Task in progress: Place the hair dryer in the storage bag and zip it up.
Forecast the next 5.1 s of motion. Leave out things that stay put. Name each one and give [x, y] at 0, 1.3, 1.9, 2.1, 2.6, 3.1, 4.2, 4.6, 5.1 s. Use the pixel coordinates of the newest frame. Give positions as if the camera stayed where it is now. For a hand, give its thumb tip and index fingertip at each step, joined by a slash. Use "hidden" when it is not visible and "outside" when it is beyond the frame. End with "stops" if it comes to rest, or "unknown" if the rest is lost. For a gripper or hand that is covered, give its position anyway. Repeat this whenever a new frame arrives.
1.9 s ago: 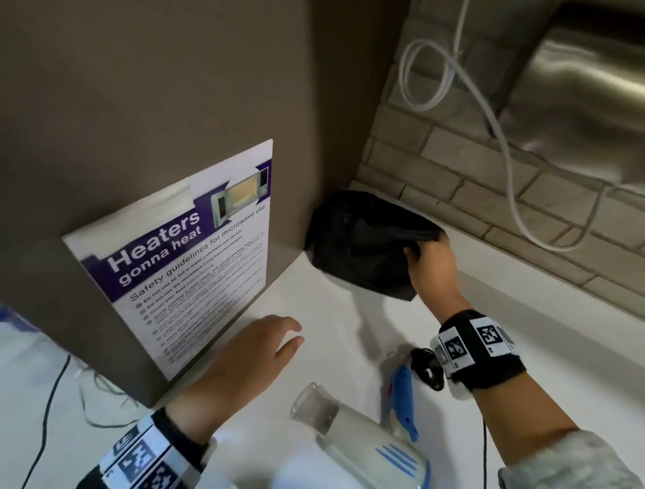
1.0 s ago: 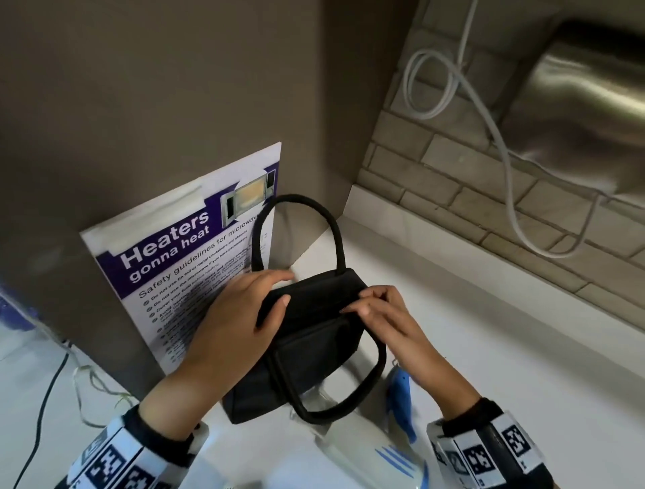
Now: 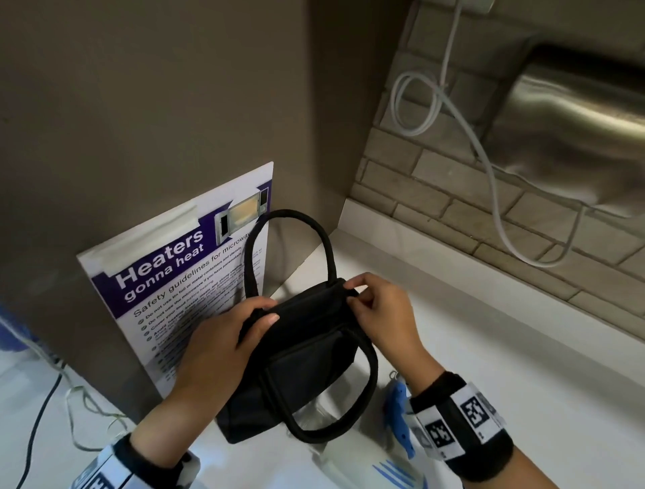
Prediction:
black zippered storage bag: [295, 351] [304, 345] [313, 351] [324, 357] [324, 357] [324, 357] [324, 357] [324, 357] [297, 366]
white and blue hair dryer: [365, 459] [365, 459] [365, 459] [365, 459] [385, 475] outside [388, 330] [351, 274] [287, 297]
left hand: [275, 317]/[281, 306] [279, 287]/[285, 275] [275, 305]/[283, 295] [313, 339]/[331, 336] outside/[396, 451] outside [372, 318]/[407, 334] [299, 292]/[321, 267] [261, 301]/[271, 303]
right hand: [354, 300]/[344, 292] [321, 418]/[309, 358] [366, 368]/[365, 329] [436, 356]/[424, 333] [423, 409]/[415, 369] [467, 406]/[462, 380] [451, 335]/[445, 296] [404, 306]/[404, 272] [374, 302]/[357, 289]

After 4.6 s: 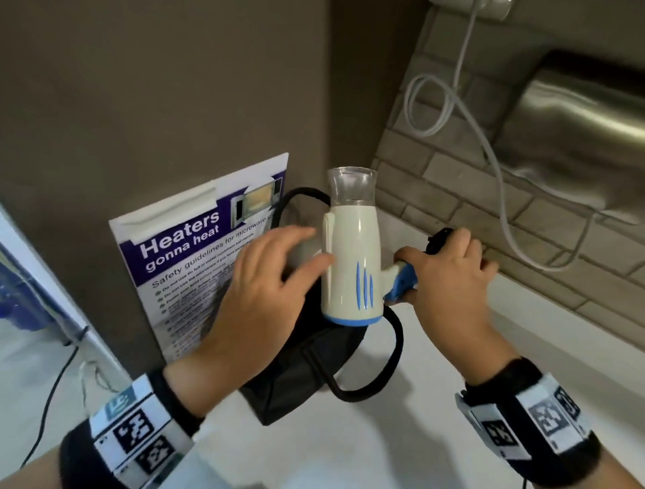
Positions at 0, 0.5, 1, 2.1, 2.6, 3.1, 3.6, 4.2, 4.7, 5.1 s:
black zippered storage bag: [302, 348] [296, 346] [312, 340] [308, 337] [300, 322] [310, 323] [310, 334] [329, 327] [345, 330] [350, 332]
white and blue hair dryer: [357, 264] [293, 282] [291, 328] [298, 338] [301, 297] [276, 307] hidden hidden hidden hidden
left hand: [307, 277]/[329, 253] [269, 286]/[279, 290] [272, 291]/[287, 287] [278, 319]/[284, 284] [276, 310]/[272, 292] [269, 310]/[249, 318] [266, 330]/[253, 356] [276, 317]/[266, 338] [301, 351]/[295, 335] [303, 345]/[302, 334]
right hand: [408, 300]/[409, 267] [378, 294]/[362, 281] [351, 329]/[334, 316] [319, 341]/[315, 325] [329, 306]/[332, 307] [344, 310]/[339, 311] [341, 323]/[330, 325] [284, 338]/[284, 310] [298, 332]/[297, 327] [321, 328]/[322, 328]

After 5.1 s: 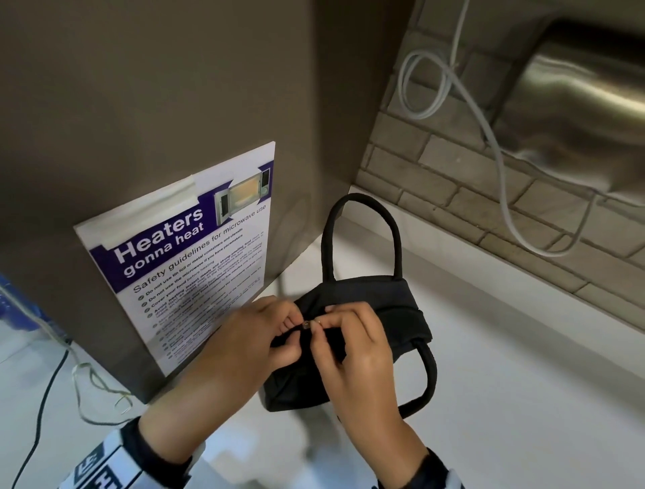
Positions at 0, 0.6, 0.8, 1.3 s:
black zippered storage bag: [345, 333] [337, 341] stops
left hand: [298, 344]/[297, 332] [284, 354]/[287, 344] stops
right hand: [316, 326]/[317, 326] [414, 304]/[409, 309] [416, 300]/[412, 304] [399, 318]/[404, 324]

